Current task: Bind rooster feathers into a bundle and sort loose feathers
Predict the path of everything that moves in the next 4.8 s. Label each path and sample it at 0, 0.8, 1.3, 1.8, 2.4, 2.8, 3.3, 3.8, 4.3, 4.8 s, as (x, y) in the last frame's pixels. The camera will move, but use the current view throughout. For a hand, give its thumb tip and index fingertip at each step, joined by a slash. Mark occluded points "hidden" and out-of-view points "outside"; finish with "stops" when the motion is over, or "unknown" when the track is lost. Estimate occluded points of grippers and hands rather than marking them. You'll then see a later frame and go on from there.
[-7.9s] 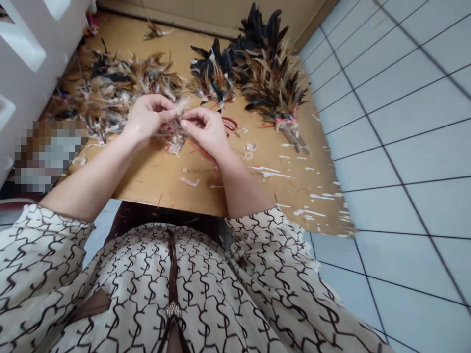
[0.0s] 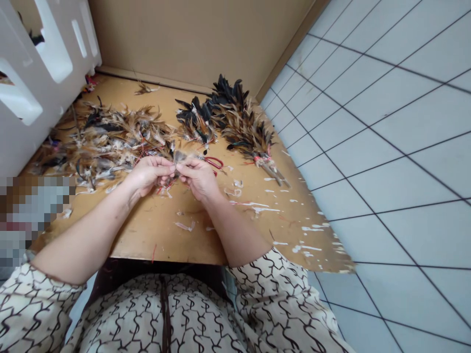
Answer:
small bunch of light brown feathers: (181, 162) (193, 154) (191, 155) (180, 161) (178, 161) (182, 159) (183, 160) (195, 153) (200, 150) (198, 150)
left hand: (180, 171)/(173, 169) (174, 211)/(177, 215) (180, 169)/(175, 170) (181, 166)/(174, 168) (179, 170)/(174, 166) (184, 168)/(178, 172) (184, 169)/(177, 172) (145, 143)/(140, 150) (138, 142)/(136, 144) (153, 145)/(147, 144)
right hand: (173, 164)/(179, 168) (182, 158)/(190, 162) (180, 158)/(188, 163) (172, 165)/(180, 168) (172, 168)/(179, 169) (174, 164)/(180, 167) (174, 162)/(178, 167) (182, 157)/(191, 161) stops

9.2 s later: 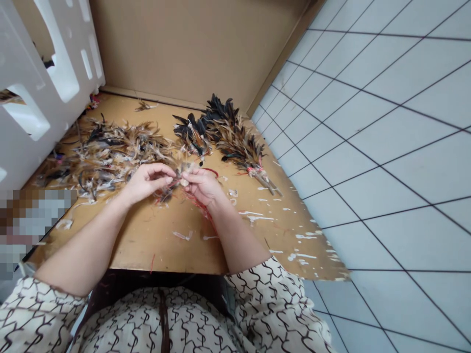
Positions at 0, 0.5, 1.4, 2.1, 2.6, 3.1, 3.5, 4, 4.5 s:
small bunch of light brown feathers: (182, 172) (215, 157) (196, 165) (202, 168) (206, 167) (208, 166) (209, 165) (193, 175) (185, 174)
pale fluffy feather tuft: hidden hidden hidden (153, 136) (176, 134) (187, 139) (192, 157) hidden hidden
left hand: (173, 179)/(173, 178) (154, 175)/(158, 170) (148, 165)/(152, 163) (150, 142)/(152, 143) (179, 139)/(175, 140) (189, 142)/(187, 144) (185, 157)/(188, 160) (183, 180)/(186, 182) (188, 181)/(178, 183)
right hand: (179, 172)/(185, 175) (202, 160)/(212, 165) (187, 167)/(192, 172) (193, 169)/(198, 174) (197, 168)/(202, 173) (199, 168)/(204, 171) (201, 165)/(207, 168) (184, 176)/(192, 180) (183, 174)/(190, 177)

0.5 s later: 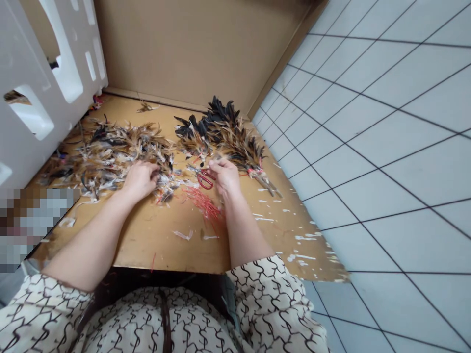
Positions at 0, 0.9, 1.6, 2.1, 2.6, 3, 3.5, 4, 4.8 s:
small bunch of light brown feathers: (216, 158) (197, 166) (203, 169) (207, 168) (209, 167) (210, 166) (194, 176) (187, 174) (182, 175)
pale fluffy feather tuft: hidden hidden (155, 137) (178, 135) (189, 140) (193, 157) hidden hidden hidden
left hand: (156, 175)/(160, 170) (151, 165)/(154, 163) (153, 142)/(155, 144) (181, 140)/(177, 141) (190, 143)/(188, 145) (186, 158)/(189, 160) (184, 180)/(187, 182) (190, 181)/(180, 183) (184, 182)/(177, 183)
right hand: (203, 161)/(213, 166) (189, 168)/(194, 173) (195, 170)/(199, 174) (198, 169)/(203, 173) (200, 168)/(205, 172) (203, 166)/(208, 169) (186, 176)/(194, 180) (184, 174)/(192, 178) (181, 178)/(188, 181)

